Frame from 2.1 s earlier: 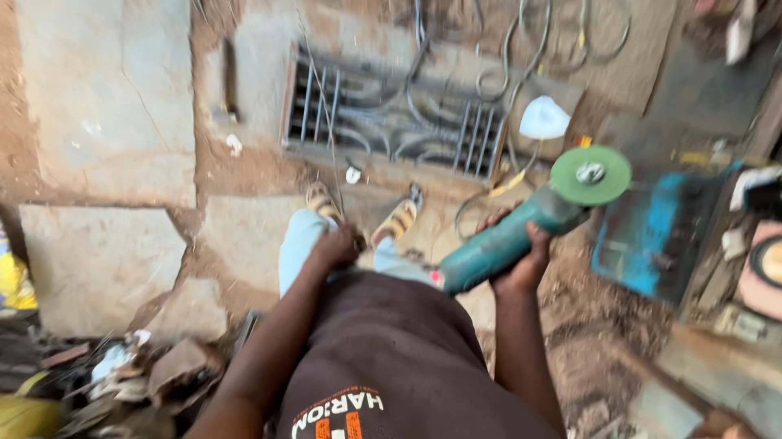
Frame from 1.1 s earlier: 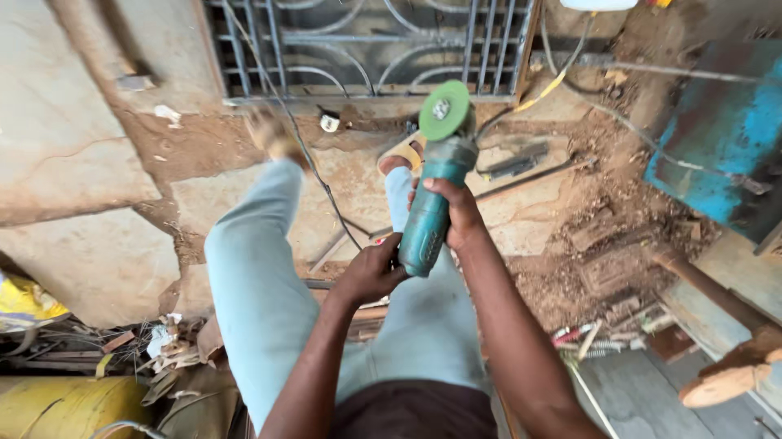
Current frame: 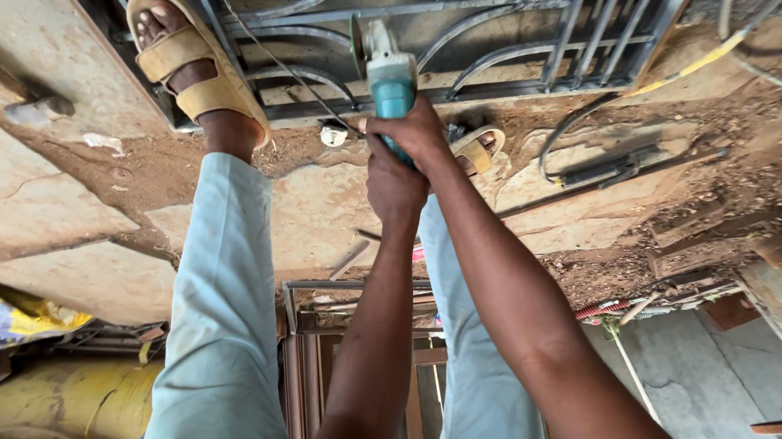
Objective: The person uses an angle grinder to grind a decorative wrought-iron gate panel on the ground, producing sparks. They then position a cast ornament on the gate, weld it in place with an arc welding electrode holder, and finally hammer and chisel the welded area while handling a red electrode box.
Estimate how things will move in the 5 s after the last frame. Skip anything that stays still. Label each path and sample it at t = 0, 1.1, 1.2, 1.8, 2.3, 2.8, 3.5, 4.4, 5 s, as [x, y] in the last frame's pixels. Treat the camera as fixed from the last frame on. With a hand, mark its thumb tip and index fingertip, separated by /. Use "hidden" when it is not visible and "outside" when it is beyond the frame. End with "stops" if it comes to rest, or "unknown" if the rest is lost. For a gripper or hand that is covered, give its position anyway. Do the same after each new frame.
teal angle grinder with green disc: [392, 90] [392, 84] [391, 82] [391, 58] [393, 71] [392, 62] [394, 83] [392, 65] [392, 69]
left hand: [432, 153]/[373, 130] [422, 148]/[372, 127] [421, 147]/[371, 123] [422, 121]/[368, 95] [419, 130]/[368, 107] [422, 126]/[364, 93] [426, 142]/[376, 118] [422, 125]/[374, 106] [425, 128]/[375, 110]
right hand: [345, 110]/[378, 88] [348, 93]/[375, 72] [347, 89]/[374, 69] [343, 64]/[378, 37] [349, 81]/[382, 59] [352, 77]/[390, 52] [360, 99]/[391, 75] [356, 80]/[395, 55] [356, 82]/[398, 64]

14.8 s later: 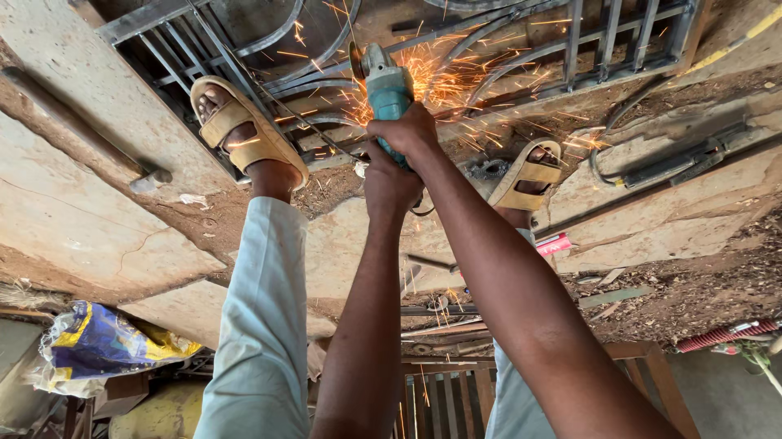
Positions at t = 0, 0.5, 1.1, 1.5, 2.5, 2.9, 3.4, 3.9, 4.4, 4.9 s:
teal angle grinder with green disc: [389, 101] [388, 99] [391, 105] [389, 104] [424, 98] [470, 94] [475, 92] [472, 81] [492, 59] [476, 88]
left hand: [432, 147]/[378, 132] [432, 150]/[375, 134] [433, 160]/[377, 139] [432, 156]/[379, 139] [466, 153]/[407, 129] [511, 141]/[462, 128] [515, 143]/[466, 128] [512, 133]/[458, 114] [533, 116]/[467, 93] [521, 139]/[465, 124]
right hand: [349, 121]/[386, 107] [351, 121]/[386, 110] [355, 124]/[383, 112] [352, 121]/[393, 111] [382, 116]/[408, 84] [433, 117]/[457, 90] [439, 114]/[465, 82] [436, 99]/[467, 66] [451, 81]/[471, 52] [440, 114]/[459, 83]

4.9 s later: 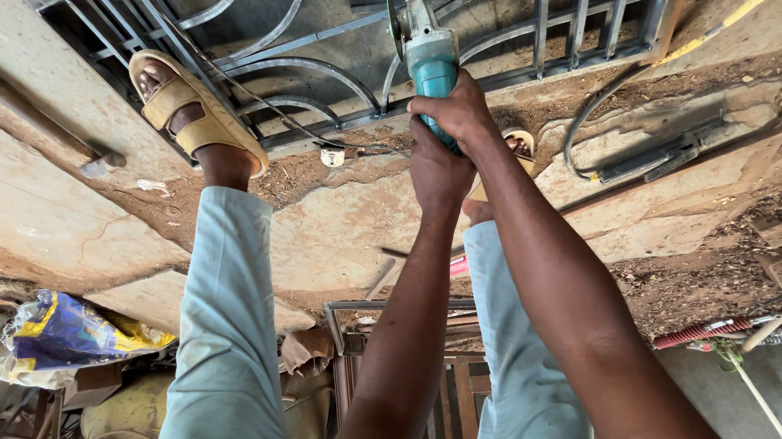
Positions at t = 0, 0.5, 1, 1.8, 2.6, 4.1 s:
right hand: [392, 97]/[414, 64] [391, 93]/[415, 64] [387, 79]/[409, 53] [392, 104]/[412, 83] [388, 88]/[414, 61] [387, 85]/[420, 59]

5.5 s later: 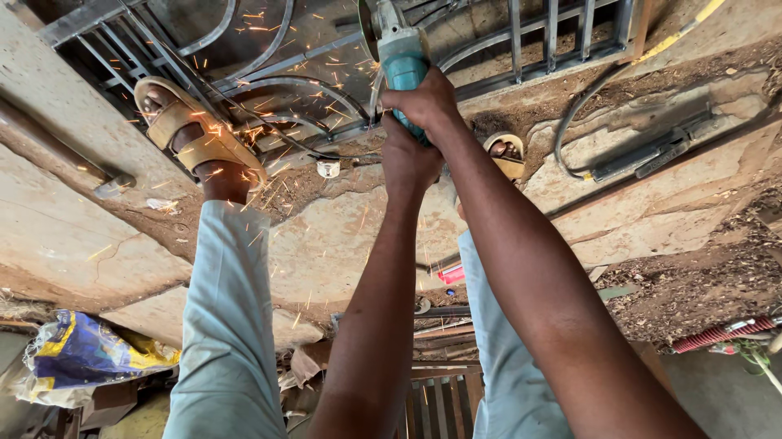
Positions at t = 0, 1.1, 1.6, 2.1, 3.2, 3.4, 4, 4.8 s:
left hand: [457, 110]/[398, 101] [459, 128]/[402, 114] [453, 111]/[395, 99] [452, 115]/[398, 106] [454, 118]/[396, 105] [454, 118]/[400, 106] [452, 120]/[397, 107] [454, 113]/[397, 100]
right hand: [361, 87]/[398, 56] [365, 101]/[404, 77] [354, 80]/[391, 59] [358, 82]/[395, 63] [355, 84]/[389, 68] [354, 84]/[391, 63] [356, 90]/[387, 72] [353, 78]/[384, 64]

